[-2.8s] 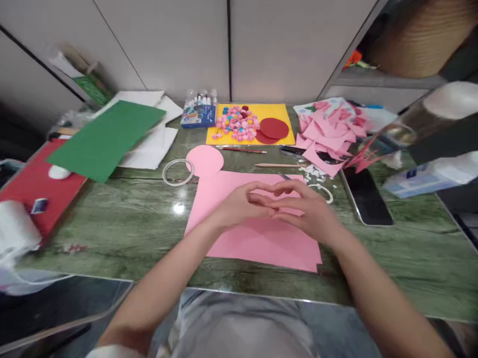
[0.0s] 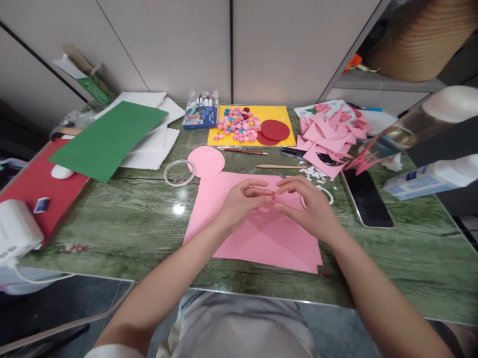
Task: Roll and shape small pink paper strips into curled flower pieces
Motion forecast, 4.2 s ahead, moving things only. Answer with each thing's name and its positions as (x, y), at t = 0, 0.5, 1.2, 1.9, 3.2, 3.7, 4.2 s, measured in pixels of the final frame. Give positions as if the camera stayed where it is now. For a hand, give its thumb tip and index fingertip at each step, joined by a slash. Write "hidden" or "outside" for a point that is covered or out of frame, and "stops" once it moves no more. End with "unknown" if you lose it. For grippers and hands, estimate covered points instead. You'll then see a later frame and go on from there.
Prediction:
right hand: (275, 205)/(276, 195) (275, 200)/(275, 198) (280, 198)/(278, 197) (275, 196)/(272, 188) (275, 203)/(282, 203) (276, 209)/(267, 201) (275, 204)/(279, 204)

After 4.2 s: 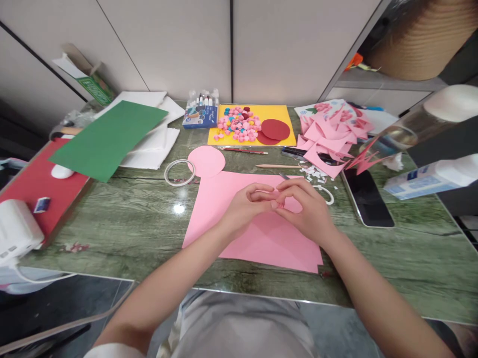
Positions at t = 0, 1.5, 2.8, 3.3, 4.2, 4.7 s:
left hand: (280, 205)/(274, 192) (276, 214)/(277, 194) (278, 201)/(269, 186) (277, 202)/(268, 187) (277, 200)/(267, 188) (278, 201)/(268, 183)
right hand: (276, 204)/(279, 204) (276, 213)/(266, 206) (278, 200)/(278, 197) stops

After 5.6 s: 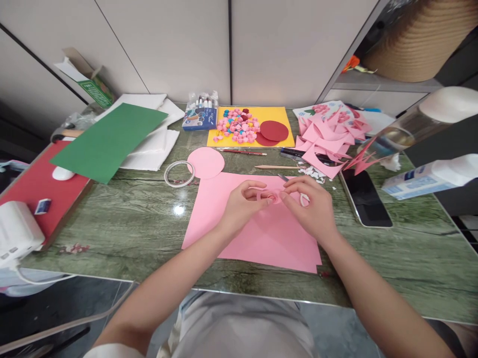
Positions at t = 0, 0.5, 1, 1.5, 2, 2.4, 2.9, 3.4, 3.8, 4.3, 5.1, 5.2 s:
pink paper spiral strip: (273, 198) (272, 198) (272, 196) (271, 198) (270, 199) (268, 200) (268, 207) (271, 207) (271, 202) (264, 193) (280, 197) (277, 192)
left hand: (275, 201)/(265, 188) (276, 202)/(267, 192) (274, 199)/(264, 190) (276, 201)/(266, 190) (275, 202)/(267, 188) (272, 200)/(264, 185) (275, 208)/(273, 192) (278, 216)/(277, 199) (274, 203)/(271, 191) (268, 193)/(262, 185) (272, 200)/(263, 187) (270, 196)/(260, 184)
right hand: (283, 194)/(285, 198) (282, 194)/(282, 192) (279, 195)/(281, 202) (282, 198)/(284, 202) (279, 199)/(277, 199) (280, 202)/(272, 195) (275, 211)/(266, 204) (277, 217)/(268, 214) (275, 208)/(266, 185) (266, 202)/(269, 208) (289, 190)/(292, 197) (291, 186)/(291, 190)

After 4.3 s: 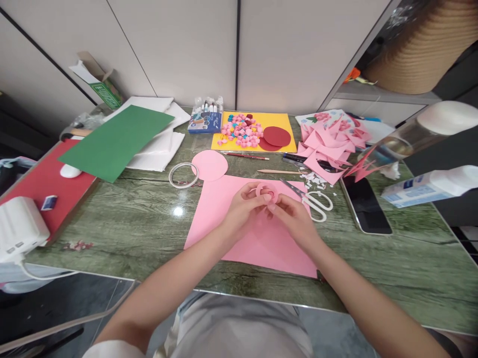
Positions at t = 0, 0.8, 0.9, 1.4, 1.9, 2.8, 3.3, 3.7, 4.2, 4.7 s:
pink paper spiral strip: (267, 197) (283, 200) (280, 196) (276, 198) (274, 203) (266, 199) (277, 198) (284, 201) (279, 198) (276, 199)
left hand: (272, 197)/(266, 188) (275, 204)/(267, 190) (273, 199)/(263, 187) (277, 203)/(267, 192) (279, 207)/(271, 195) (263, 191)/(258, 186) (273, 201)/(267, 187) (280, 212)/(280, 196) (278, 207)/(273, 190) (279, 207)/(273, 190)
right hand: (269, 205)/(271, 211) (292, 195)/(295, 202) (294, 191)/(294, 195) (283, 203)/(282, 202) (283, 202)/(275, 202) (266, 211)/(270, 224) (282, 199)/(287, 208) (291, 201)/(298, 209) (298, 194)/(301, 199) (281, 203)/(280, 202)

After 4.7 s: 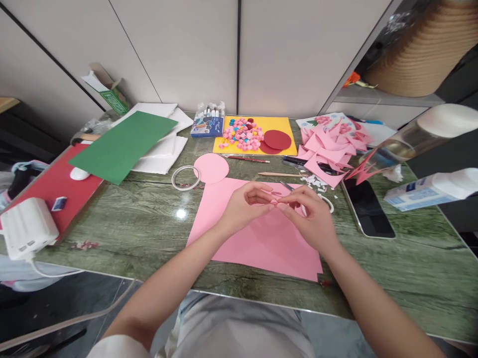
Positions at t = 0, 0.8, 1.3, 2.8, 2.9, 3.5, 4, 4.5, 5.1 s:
pink paper spiral strip: (275, 201) (272, 200) (272, 200) (271, 202) (271, 201) (273, 200) (272, 213) (277, 209) (276, 202)
left hand: (277, 209)/(271, 192) (269, 204)/(268, 188) (273, 205)/(268, 189) (272, 206)/(265, 189) (273, 205)/(265, 188) (274, 202)/(264, 194) (269, 218)/(271, 201) (277, 215)/(274, 196) (275, 207)/(269, 194)
right hand: (280, 205)/(278, 204) (282, 208)/(276, 206) (280, 207)/(276, 202) (275, 206)/(274, 204) (276, 204)/(275, 203) (276, 200)/(274, 201) (276, 215)/(275, 213) (281, 212)/(282, 211) (276, 204)/(278, 205)

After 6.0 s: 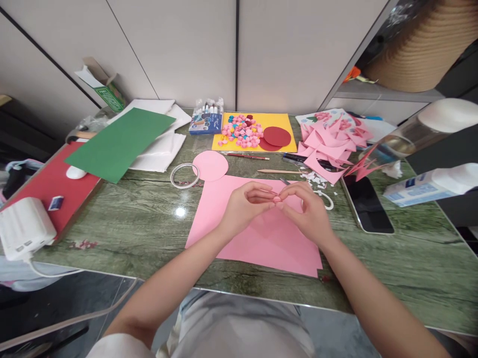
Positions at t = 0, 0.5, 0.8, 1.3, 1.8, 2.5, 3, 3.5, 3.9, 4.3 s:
left hand: (278, 205)/(272, 191) (275, 206)/(270, 193) (264, 206)/(275, 196) (277, 203)/(271, 190) (267, 206)/(275, 194) (274, 204)/(268, 189) (268, 204)/(276, 193) (276, 202)/(269, 189) stops

